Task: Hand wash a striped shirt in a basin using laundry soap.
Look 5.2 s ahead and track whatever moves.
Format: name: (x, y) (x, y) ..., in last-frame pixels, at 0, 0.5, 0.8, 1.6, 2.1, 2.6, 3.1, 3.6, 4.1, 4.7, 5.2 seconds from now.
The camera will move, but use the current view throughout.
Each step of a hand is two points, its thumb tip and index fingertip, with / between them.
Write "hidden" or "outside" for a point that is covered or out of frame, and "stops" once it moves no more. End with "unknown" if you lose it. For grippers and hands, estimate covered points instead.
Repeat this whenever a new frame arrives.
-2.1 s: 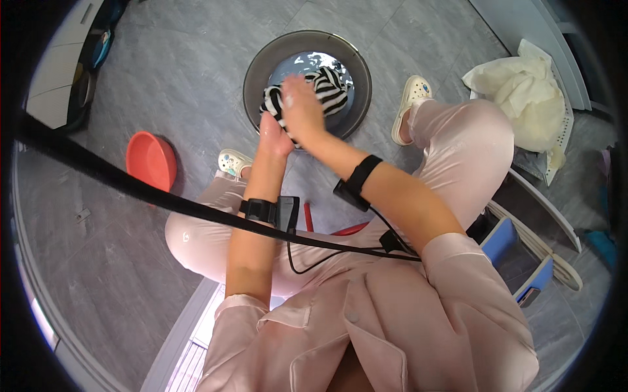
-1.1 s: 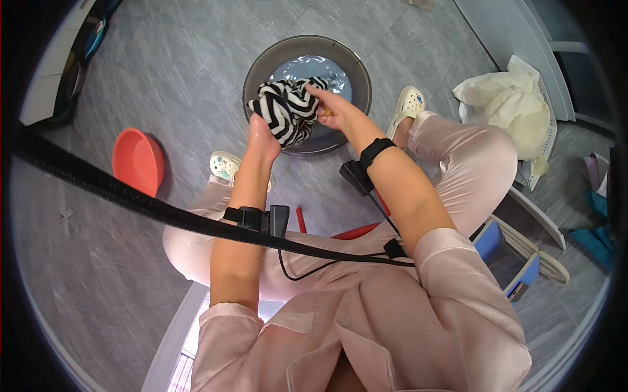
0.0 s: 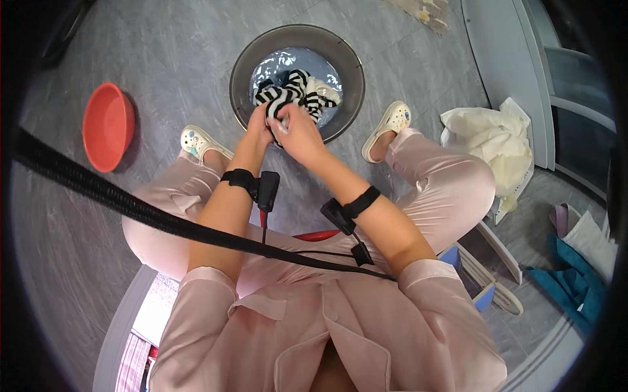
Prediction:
black-and-white striped shirt: (293, 95) (293, 96) (296, 101) (294, 100) (302, 95) (299, 91) (289, 87) (263, 90) (277, 96) (279, 90) (290, 94)
left hand: (276, 98)/(285, 99) (277, 97)/(283, 92) (287, 96)/(300, 96) (288, 90)/(303, 93) (316, 79)/(316, 85) (301, 21)/(321, 51) (271, 54)/(279, 58) (271, 86)/(287, 88) (279, 89)/(292, 85) (283, 92)/(297, 90) (314, 113)/(313, 118)
right hand: (270, 125)/(281, 114) (267, 101)/(267, 96) (290, 81)/(284, 86) (293, 78)/(291, 84) (322, 69)/(310, 78) (324, 47)/(308, 52) (326, 52)/(332, 58) (266, 106)/(273, 105) (277, 83)/(277, 85) (272, 99)/(271, 100) (299, 78)/(310, 84)

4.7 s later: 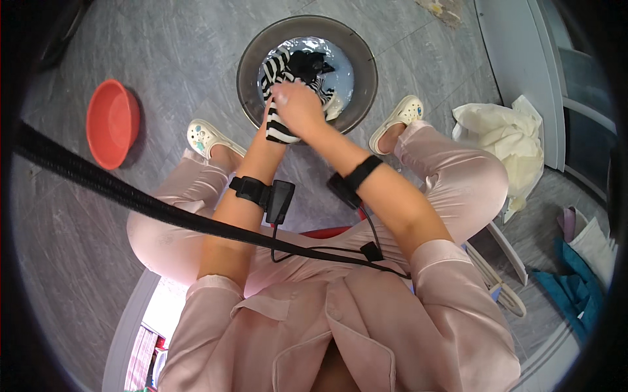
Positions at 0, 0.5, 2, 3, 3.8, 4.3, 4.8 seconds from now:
black-and-white striped shirt: (291, 82) (303, 86) (301, 92) (295, 96) (295, 99) (297, 96) (296, 90)
yellow laundry soap: hidden hidden hidden (387, 75) (379, 61) stops
left hand: (296, 85)/(311, 82) (328, 107)/(327, 111) (287, 79)/(310, 74) (258, 90)/(276, 83) (280, 94)/(258, 89) (283, 100)/(258, 83) (295, 82)/(283, 65)
right hand: (284, 92)/(283, 93) (312, 69)/(323, 75) (298, 68)/(302, 64) (392, 62)/(380, 63) (382, 85)/(381, 85) outside (293, 86)/(306, 69)

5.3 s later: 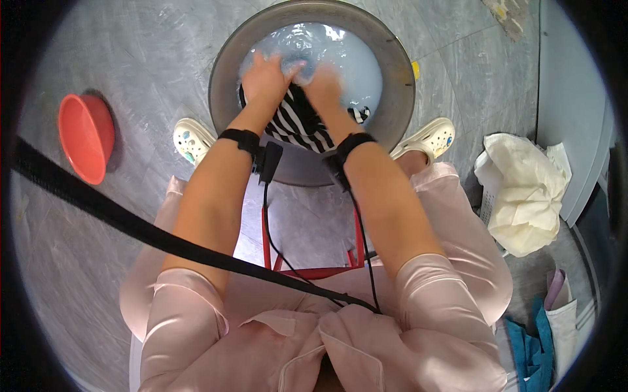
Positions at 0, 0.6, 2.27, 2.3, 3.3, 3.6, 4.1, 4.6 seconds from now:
black-and-white striped shirt: (296, 113) (301, 116) (296, 184) (296, 198) (293, 154) (290, 136) (296, 146) (291, 151)
left hand: (300, 65)/(278, 59) (285, 98)/(278, 100) (297, 154)/(293, 139) (294, 159)/(291, 144) (237, 157)/(265, 148) (212, 201)/(244, 210) (236, 98)/(268, 87) (266, 148)/(280, 147)
right hand: (296, 77)/(317, 64) (316, 108)/(331, 117) (339, 217)/(325, 195) (341, 243)/(325, 216) (358, 108)/(351, 92) (312, 126)/(304, 122) (327, 164)/(340, 112) (299, 154)/(319, 130)

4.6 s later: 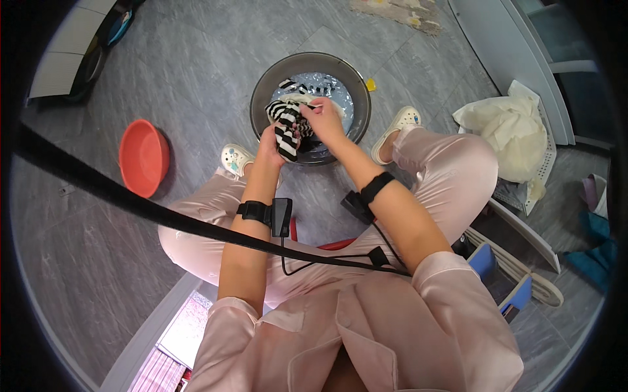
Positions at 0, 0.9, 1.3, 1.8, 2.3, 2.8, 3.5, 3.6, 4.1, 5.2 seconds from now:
black-and-white striped shirt: (292, 120) (298, 114) (291, 103) (282, 110) (278, 110) (274, 111) (272, 111) (275, 108) (286, 108) (284, 108)
left hand: (279, 124)/(286, 121) (268, 105)/(286, 106) (280, 87)/(296, 88) (296, 92)/(308, 94) (292, 84)/(304, 88) (298, 78)/(310, 80) (284, 92)/(297, 93) (290, 92)/(303, 94) (285, 94)/(295, 95) (297, 91)/(308, 96)
right hand: (294, 109)/(305, 107) (279, 125)/(284, 112) (284, 91)/(299, 87) (297, 70)/(310, 69) (287, 69)/(300, 71) (303, 70)/(307, 76) (280, 94)/(287, 98) (280, 93)/(286, 94) (279, 104)/(284, 104) (302, 83)/(310, 85)

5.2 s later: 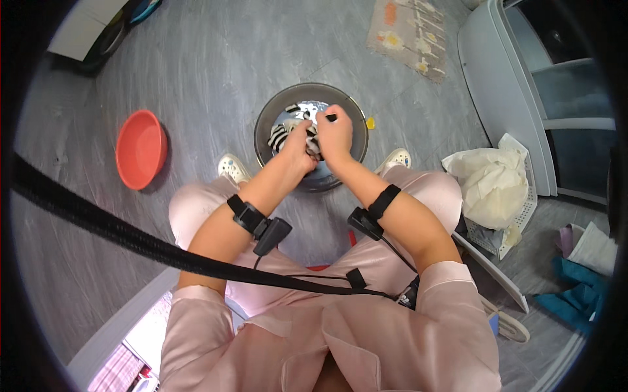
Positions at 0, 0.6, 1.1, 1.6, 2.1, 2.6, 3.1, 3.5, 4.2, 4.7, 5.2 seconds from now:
black-and-white striped shirt: (299, 132) (299, 133) (287, 137) (294, 138) (298, 137) (300, 136) (304, 137) (290, 139) (280, 141) (280, 141) (284, 143)
left hand: (314, 119)/(322, 126) (300, 129)/(319, 131) (307, 123)/(318, 132) (309, 123)/(322, 126) (315, 123)/(325, 126) (315, 122)/(326, 125) (308, 118)/(320, 121) (301, 120)/(315, 131) (311, 119)/(318, 125) (318, 131)/(324, 137) (316, 141)/(320, 143)
right hand: (322, 115)/(327, 117) (309, 120)/(323, 127) (296, 137)/(306, 144) (315, 120)/(323, 129) (326, 117)/(330, 126) (327, 118)/(331, 125) (337, 107)/(343, 119) (276, 158)/(295, 158) (293, 130)/(310, 143) (305, 129)/(313, 143) (311, 135)/(317, 148)

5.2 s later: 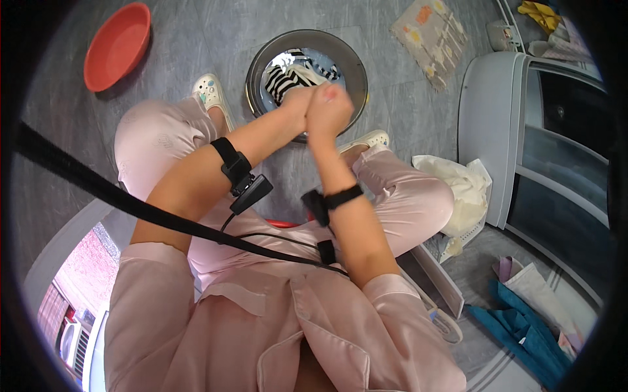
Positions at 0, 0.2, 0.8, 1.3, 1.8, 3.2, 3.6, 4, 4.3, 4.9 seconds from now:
black-and-white striped shirt: (291, 81) (300, 85) (295, 79) (307, 82) (304, 80) (323, 91) (305, 88) (312, 87) (310, 80) (317, 86)
left hand: (323, 92)/(326, 96) (327, 83)/(332, 86) (319, 92)/(320, 92) (312, 94)/(314, 97) (315, 94)/(320, 96) (317, 81)/(317, 89) (322, 81)/(329, 93) (304, 82)/(306, 93) (313, 80)/(322, 88) (319, 83)/(326, 88)
right hand: (329, 83)/(329, 99) (345, 76)/(342, 90) (315, 85)/(315, 102) (303, 93)/(300, 105) (312, 90)/(311, 103) (357, 62)/(366, 77) (328, 77)/(326, 89) (290, 91)/(290, 101) (309, 85)/(306, 91) (294, 91)/(293, 95)

